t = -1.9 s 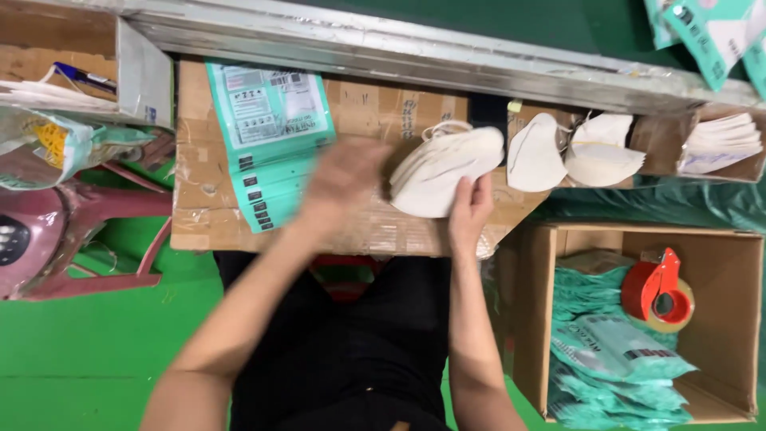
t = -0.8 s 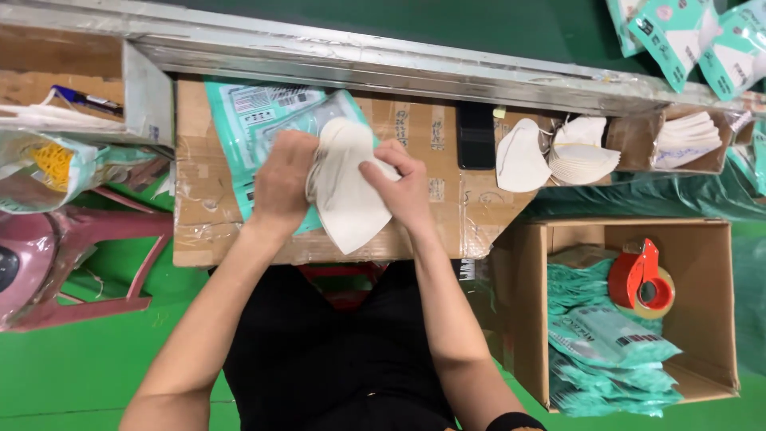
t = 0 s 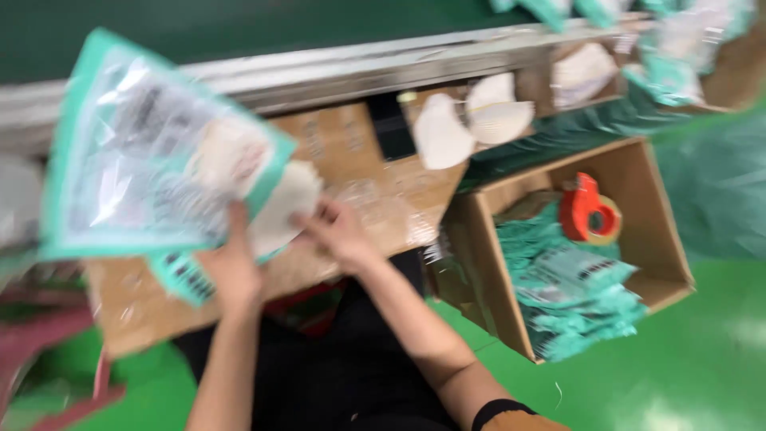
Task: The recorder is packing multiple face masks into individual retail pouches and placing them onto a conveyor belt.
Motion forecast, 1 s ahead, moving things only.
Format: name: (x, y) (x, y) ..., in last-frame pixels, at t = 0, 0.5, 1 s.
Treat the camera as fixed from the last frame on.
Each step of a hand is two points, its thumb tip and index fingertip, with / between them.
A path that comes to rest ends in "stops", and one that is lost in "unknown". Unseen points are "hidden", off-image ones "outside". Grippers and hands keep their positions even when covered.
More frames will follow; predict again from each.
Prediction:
stack of white face masks: (257, 186) (267, 208) (297, 267)
teal retail pouch: (162, 156) (255, 200) (299, 252)
left hand: (245, 211)/(223, 195) (294, 256)/(279, 228) (233, 244)/(229, 233)
right hand: (298, 213)/(294, 197) (325, 221)/(326, 197) (346, 203)/(344, 193)

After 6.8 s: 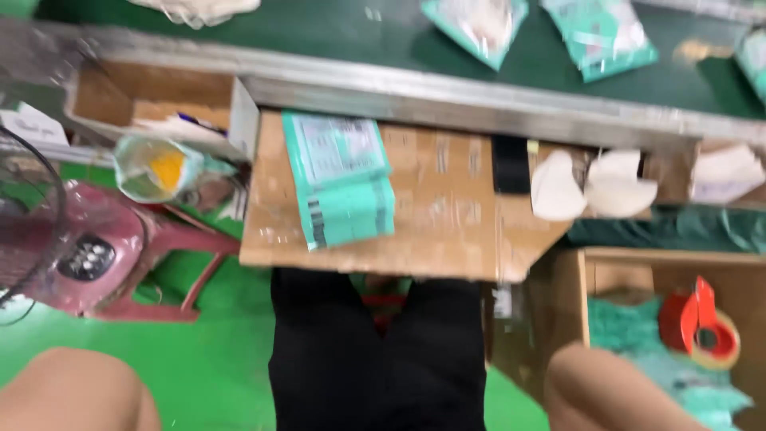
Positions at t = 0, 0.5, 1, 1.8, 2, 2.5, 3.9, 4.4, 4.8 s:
stack of white face masks: (201, 10) (201, 10) (346, 32) (444, 237) (441, 247) (442, 236) (360, 248) (355, 195) (362, 238)
teal retail pouch: (337, 150) (337, 150) (337, 150) (337, 150) (337, 150) (337, 150) (341, 177) (360, 197) (382, 250)

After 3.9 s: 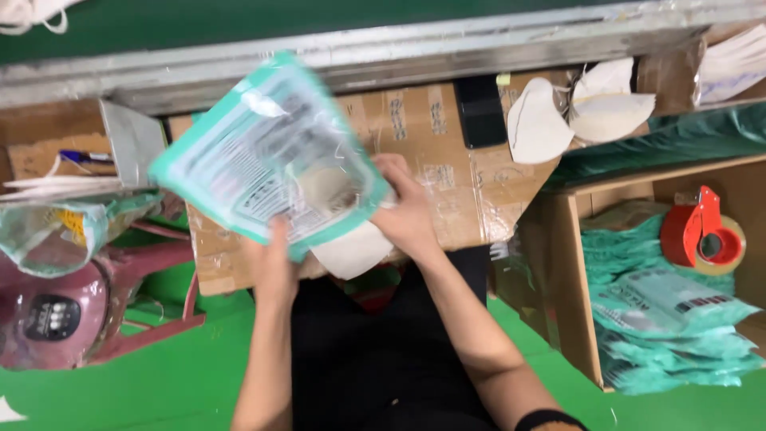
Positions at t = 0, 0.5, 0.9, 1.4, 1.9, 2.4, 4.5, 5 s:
stack of white face masks: (339, 215) (322, 157) (339, 204) (364, 271) (365, 274) hidden hidden hidden
teal retail pouch: (273, 156) (313, 168) (335, 239) (360, 259) (360, 258) outside outside hidden
filled teal mask pouch: hidden hidden hidden hidden (359, 8) (359, 8) outside hidden
left hand: (296, 218)/(268, 197) (363, 242)/(354, 222) (345, 249)/(325, 209) (297, 252)/(297, 241) (335, 245)/(334, 242) (275, 89)/(243, 35) unknown
right hand: (357, 197)/(370, 177) (364, 216)/(355, 208) (377, 246)/(381, 224) (411, 213)/(413, 215) (376, 228)/(377, 224) (461, 73)/(478, 36) outside unknown

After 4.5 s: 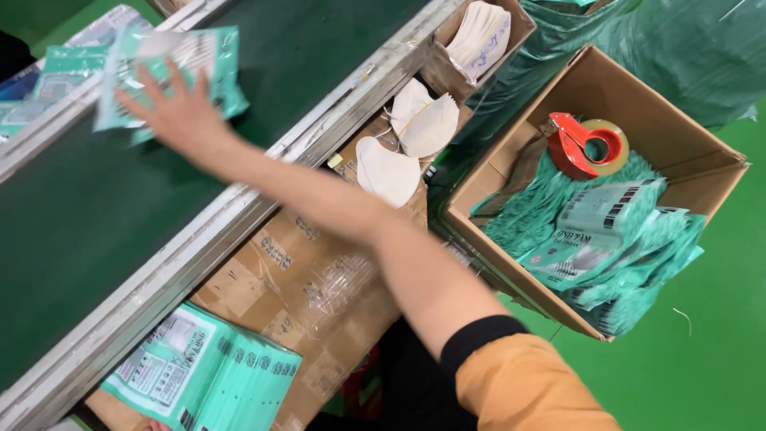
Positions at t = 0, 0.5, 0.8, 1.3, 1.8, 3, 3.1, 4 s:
stack of white face masks: hidden hidden hidden outside hidden (69, 242) (166, 252) (301, 287)
teal retail pouch: (165, 357) (165, 357) (165, 357) (150, 368) (128, 356) (55, 415) stops
stack of empty teal pouches: (203, 374) (203, 374) (203, 374) (204, 376) (192, 343) (173, 391) stops

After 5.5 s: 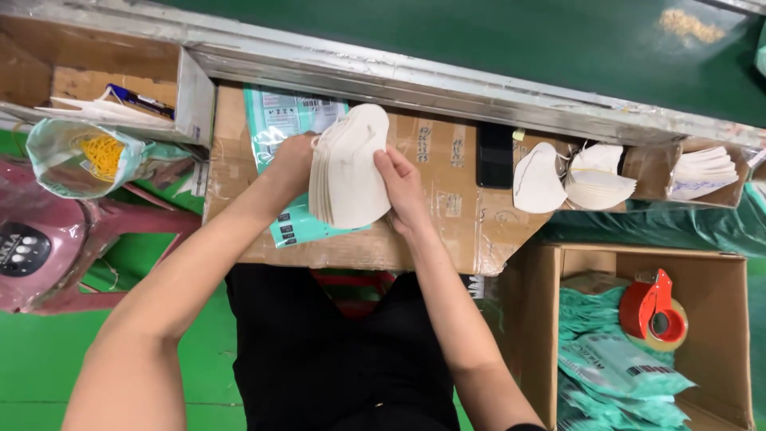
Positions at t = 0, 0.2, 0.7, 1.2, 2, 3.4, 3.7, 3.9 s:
stack of white face masks: (351, 168) (367, 168) (410, 170) (372, 168) (394, 200) (405, 253) (413, 272) (408, 270)
teal retail pouch: (287, 122) (295, 126) (292, 122) (287, 128) (369, 144) (420, 241) (426, 259) (421, 259)
left hand: (323, 160)/(324, 154) (313, 172)/(315, 163) (302, 156)/(302, 148) (297, 148)/(302, 147) (382, 225)/(388, 211) (357, 228)/(355, 213) (373, 237)/(369, 233) (387, 237)/(387, 232)
right hand: (380, 153)/(369, 141) (394, 157)/(382, 148) (435, 167)/(420, 159) (400, 161)/(386, 152) (408, 198)/(419, 189) (468, 227)/(481, 211) (469, 221)/(468, 224) (458, 229)/(456, 231)

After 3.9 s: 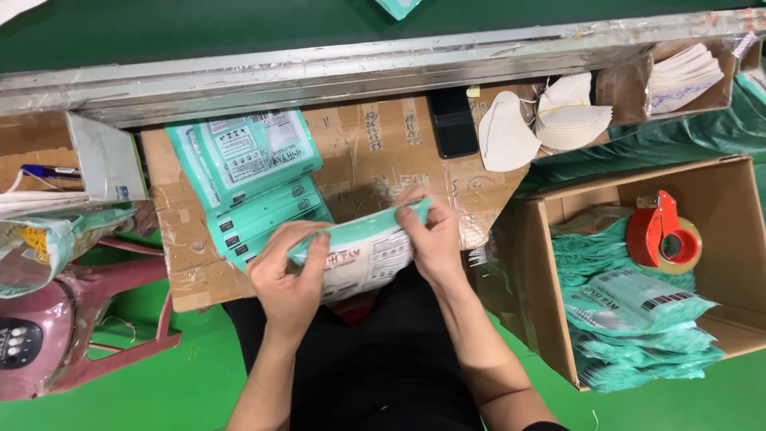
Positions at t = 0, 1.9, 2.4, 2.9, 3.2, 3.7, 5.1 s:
stack of white face masks: (359, 261) hidden hidden outside stops
teal retail pouch: (359, 251) hidden outside stops
stack of white face masks: hidden hidden hidden outside outside outside (407, 169)
stack of empty teal pouches: (251, 183) (251, 183) (251, 183) (245, 174) (232, 163) (234, 176) (234, 176)
right hand: (406, 204)/(405, 208) (397, 183)/(388, 175) (398, 188)/(388, 178) (301, 113)/(308, 88) (266, 124)/(263, 88) (328, 161)/(320, 151) (432, 164)/(431, 149)

